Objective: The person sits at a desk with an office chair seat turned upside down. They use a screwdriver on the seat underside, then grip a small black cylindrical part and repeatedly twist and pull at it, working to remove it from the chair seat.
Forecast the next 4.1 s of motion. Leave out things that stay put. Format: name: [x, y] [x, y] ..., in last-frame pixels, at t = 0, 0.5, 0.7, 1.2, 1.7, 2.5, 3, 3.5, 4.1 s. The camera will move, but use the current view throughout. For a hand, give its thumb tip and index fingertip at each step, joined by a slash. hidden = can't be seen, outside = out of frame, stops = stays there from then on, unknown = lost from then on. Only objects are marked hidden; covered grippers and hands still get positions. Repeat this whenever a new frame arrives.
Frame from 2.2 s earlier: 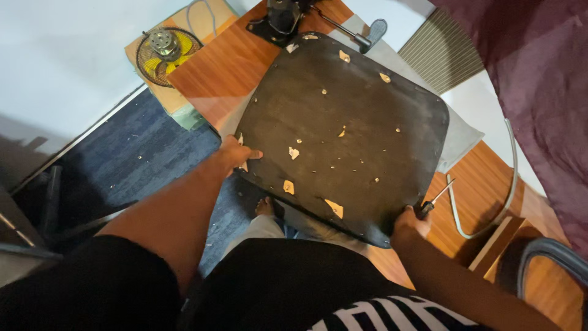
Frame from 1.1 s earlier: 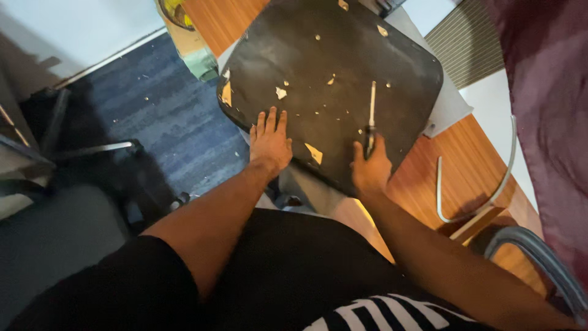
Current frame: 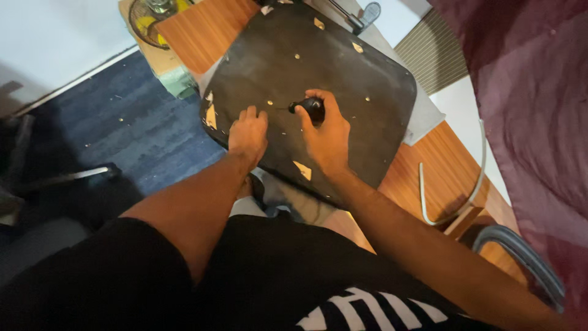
black-handled screwdriver: [301, 108] [294, 105] [293, 106] [288, 94] [283, 78] [276, 73] [280, 69] stops
small white scrap: [237, 106] [207, 97] [191, 104] hidden hidden hidden hidden hidden hidden
left hand: [260, 136]/[262, 121] [224, 119]/[221, 91] [237, 126]/[239, 108] [278, 109]/[278, 95] [285, 94]/[285, 84] [281, 79]/[277, 72] [288, 76]/[279, 68] [291, 71]/[283, 62] [291, 76]/[280, 62]
right hand: [299, 108]/[311, 94] [292, 106]/[304, 94] [291, 107]/[304, 94] [278, 92]/[294, 79] [283, 85]/[281, 53] [274, 73]/[274, 43] [280, 69]/[285, 43] [281, 65]/[286, 42] [282, 73]/[287, 45]

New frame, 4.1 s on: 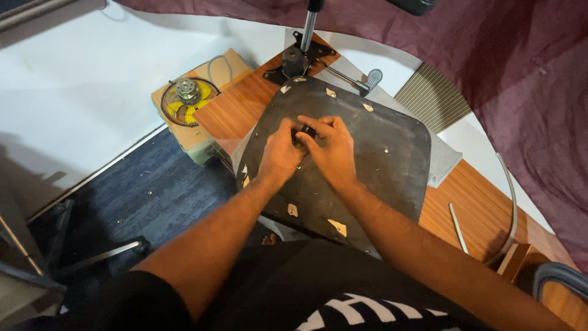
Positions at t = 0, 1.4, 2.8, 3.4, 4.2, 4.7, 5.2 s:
left hand: [309, 141]/[297, 130] [307, 133]/[308, 122] [302, 127]/[297, 122] stops
right hand: [301, 140]/[303, 117] [301, 127]/[304, 110] [301, 128]/[307, 104] [301, 126]/[306, 108] [301, 131]/[307, 109] [297, 127]/[301, 106] [300, 127]/[302, 106]

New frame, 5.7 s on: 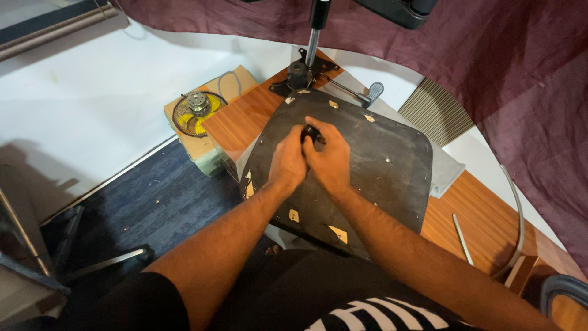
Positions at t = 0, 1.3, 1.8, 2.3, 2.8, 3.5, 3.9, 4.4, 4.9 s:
left hand: [304, 141]/[302, 133] [304, 142]/[304, 131] [306, 140]/[303, 135] [306, 139]/[301, 132] [310, 144]/[303, 136] [306, 147]/[298, 139] [304, 151]/[297, 142] stops

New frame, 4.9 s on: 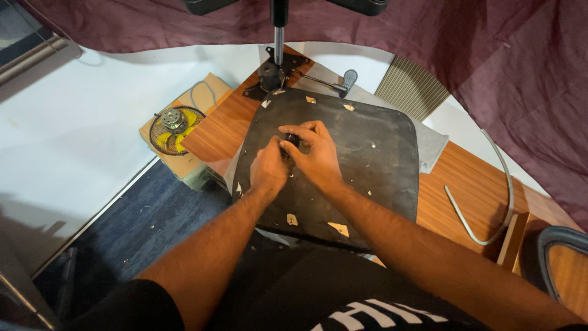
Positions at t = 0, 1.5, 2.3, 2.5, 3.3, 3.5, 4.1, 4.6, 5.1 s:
black-handled screwdriver: [291, 145] [289, 138] [283, 138] [285, 138] [299, 134] [301, 141] [314, 154] stops
left hand: [291, 153]/[281, 148] [289, 149]/[280, 138] [285, 147]/[276, 134] [284, 146]/[276, 136] [296, 133]/[293, 128] [298, 138]/[294, 130] [315, 154]/[313, 143] [310, 151]/[314, 148] [308, 160]/[311, 147]
right hand: [285, 146]/[284, 126] [283, 138]/[286, 120] [284, 137]/[281, 119] [281, 139]/[281, 122] [299, 133]/[300, 115] [295, 137]/[298, 124] [307, 151]/[312, 137] [303, 155]/[310, 141] [299, 152]/[309, 138]

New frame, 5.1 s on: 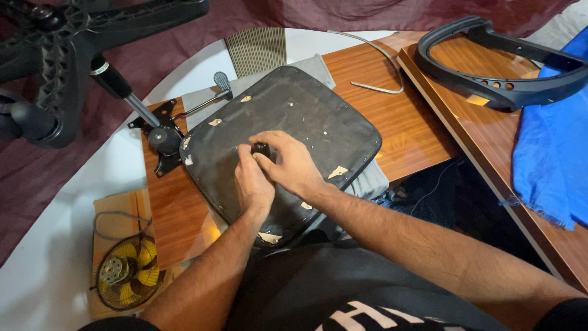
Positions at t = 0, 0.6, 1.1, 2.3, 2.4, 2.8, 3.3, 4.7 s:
right hand: [258, 156]/[253, 139] [262, 159]/[256, 142] [254, 155]/[246, 139] [254, 151]/[246, 130] [254, 154]/[248, 135] [255, 154]/[247, 135] [253, 158]/[249, 140] [254, 146]/[244, 126]

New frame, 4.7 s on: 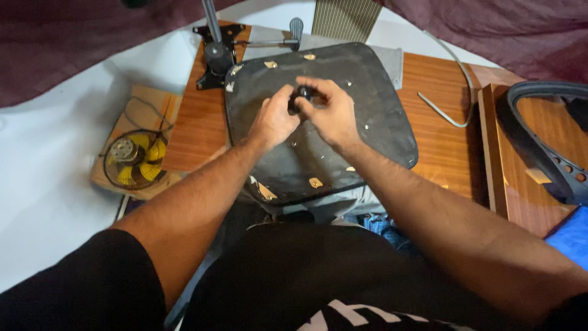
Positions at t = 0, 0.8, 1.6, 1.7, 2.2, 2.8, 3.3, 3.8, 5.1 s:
black-handled screwdriver: [299, 103] [298, 108] [304, 106] [307, 107] [303, 110] [279, 105] [267, 112] [269, 113] [275, 108]
left hand: [303, 111]/[294, 97] [301, 114]/[289, 100] [298, 112]/[292, 107] [303, 113]/[294, 108] [303, 117]/[295, 105] [284, 112]/[269, 113] [275, 116]/[256, 118] [271, 110]/[253, 104] [281, 106]/[261, 102]
right hand: [300, 102]/[300, 79] [296, 105]/[296, 85] [302, 111]/[302, 86] [303, 111]/[304, 88] [300, 102]/[298, 85] [275, 106]/[266, 88] [267, 111]/[256, 91] [266, 103]/[253, 87] [278, 102]/[262, 84]

